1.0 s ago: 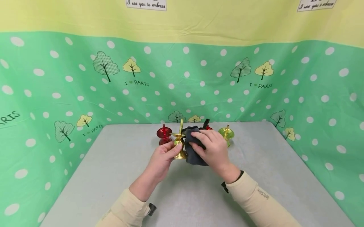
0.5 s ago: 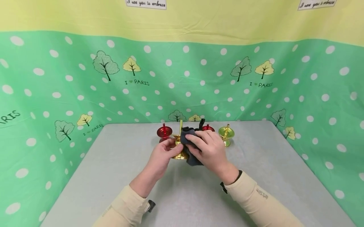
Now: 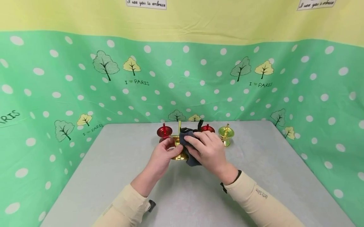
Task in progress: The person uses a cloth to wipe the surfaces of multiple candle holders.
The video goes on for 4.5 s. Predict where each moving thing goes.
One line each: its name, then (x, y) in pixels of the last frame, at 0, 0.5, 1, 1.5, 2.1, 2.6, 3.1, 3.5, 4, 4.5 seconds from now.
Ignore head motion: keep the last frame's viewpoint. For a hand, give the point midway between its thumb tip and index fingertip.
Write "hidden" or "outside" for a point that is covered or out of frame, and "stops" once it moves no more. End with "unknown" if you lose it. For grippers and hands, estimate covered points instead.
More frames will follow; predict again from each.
gold candle holder: (180, 144) (180, 145) (180, 148) (178, 146) (173, 140) (175, 142) (176, 142) (177, 142) (177, 141) (179, 144)
dark gray cloth: (193, 147) (195, 146) (195, 148) (193, 150) (189, 159) (189, 161) (191, 160) (191, 159) (190, 161) (193, 162)
left hand: (179, 144) (180, 143) (181, 146) (176, 142) (171, 139) (172, 139) (173, 141) (173, 141) (172, 140) (176, 141)

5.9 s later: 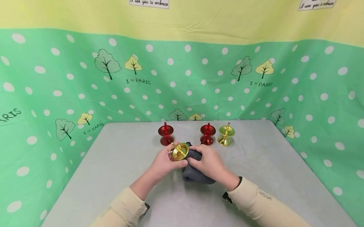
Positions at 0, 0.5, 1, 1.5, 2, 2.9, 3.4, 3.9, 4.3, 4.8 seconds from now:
gold candle holder: (181, 153) (179, 155) (178, 159) (177, 157) (177, 157) (177, 154) (176, 155) (176, 161) (173, 160) (175, 150)
dark gray cloth: (197, 167) (200, 168) (197, 176) (197, 174) (196, 175) (192, 176) (195, 175) (200, 174) (192, 175) (197, 168)
left hand: (180, 151) (179, 150) (179, 152) (179, 153) (179, 153) (183, 152) (179, 153) (175, 154) (175, 151) (173, 143)
right hand: (186, 155) (187, 159) (184, 170) (184, 167) (184, 167) (176, 168) (180, 168) (184, 166) (177, 170) (181, 160)

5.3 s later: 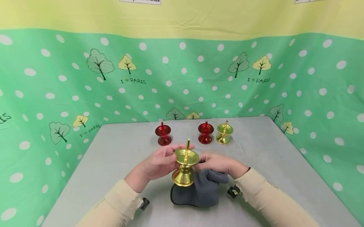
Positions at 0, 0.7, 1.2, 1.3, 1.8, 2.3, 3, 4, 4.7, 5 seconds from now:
gold candle holder: (185, 166) (189, 135) stops
red candle holder: (163, 134) (163, 134) (163, 134) (163, 134) (163, 134) (163, 134) (163, 134) (163, 135) (173, 152) (176, 156)
dark gray cloth: (199, 188) (226, 166) (224, 167) (224, 168) (227, 165) (226, 164) (231, 163) (232, 164) (205, 160) (196, 159)
left hand: (184, 151) (185, 131) (185, 131) (185, 131) (185, 131) (184, 130) (175, 146) (159, 132) (178, 152) (183, 158)
right hand: (190, 169) (221, 153) (222, 155) (221, 155) (225, 153) (225, 150) (230, 149) (229, 151) (197, 152) (183, 157)

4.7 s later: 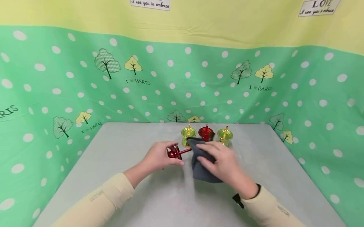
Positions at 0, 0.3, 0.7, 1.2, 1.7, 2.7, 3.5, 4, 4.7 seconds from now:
red candle holder: (173, 153) (176, 157) (179, 158) (177, 154) (180, 172) (177, 172) (176, 168) (174, 162) (175, 161)
dark gray cloth: (205, 162) (196, 161) (198, 162) (204, 165) (197, 183) (196, 169) (195, 175) (191, 173) (196, 156)
left hand: (178, 153) (183, 159) (185, 160) (177, 150) (181, 168) (176, 168) (173, 162) (176, 154) (173, 155)
right hand: (197, 154) (183, 158) (187, 155) (195, 154) (182, 177) (184, 168) (182, 168) (179, 164) (186, 152)

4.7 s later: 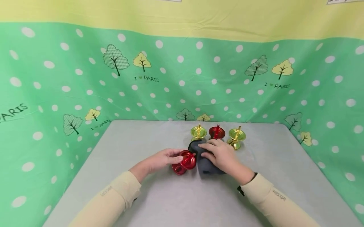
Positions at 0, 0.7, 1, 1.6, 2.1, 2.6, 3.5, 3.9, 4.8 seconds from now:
red candle holder: (184, 162) (179, 155) (181, 163) (182, 164) (182, 159) (191, 152) (191, 149) (192, 149) (189, 148)
dark gray cloth: (206, 158) (198, 165) (198, 179) (204, 171) (210, 160) (204, 171) (203, 170) (207, 167) (200, 170)
left hand: (183, 156) (180, 151) (184, 159) (186, 162) (181, 153) (187, 148) (190, 144) (188, 142) (187, 142)
right hand: (197, 153) (187, 159) (184, 169) (191, 165) (202, 148) (194, 155) (195, 151) (198, 148) (194, 151)

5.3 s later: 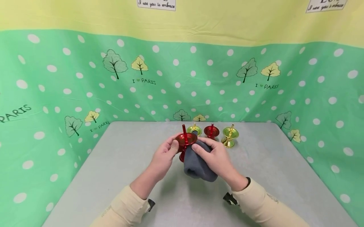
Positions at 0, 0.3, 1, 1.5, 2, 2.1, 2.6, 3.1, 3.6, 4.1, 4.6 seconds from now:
dark gray cloth: (199, 161) (196, 163) (198, 164) (201, 161) (202, 159) (203, 159) (206, 157) (200, 163) (199, 166) (201, 164) (203, 164)
left hand: (180, 138) (182, 139) (181, 138) (180, 139) (184, 144) (185, 146) (184, 146) (185, 148) (187, 149) (184, 145) (179, 145)
right hand: (191, 143) (190, 147) (187, 152) (192, 150) (191, 147) (192, 148) (194, 148) (190, 151) (188, 154) stops

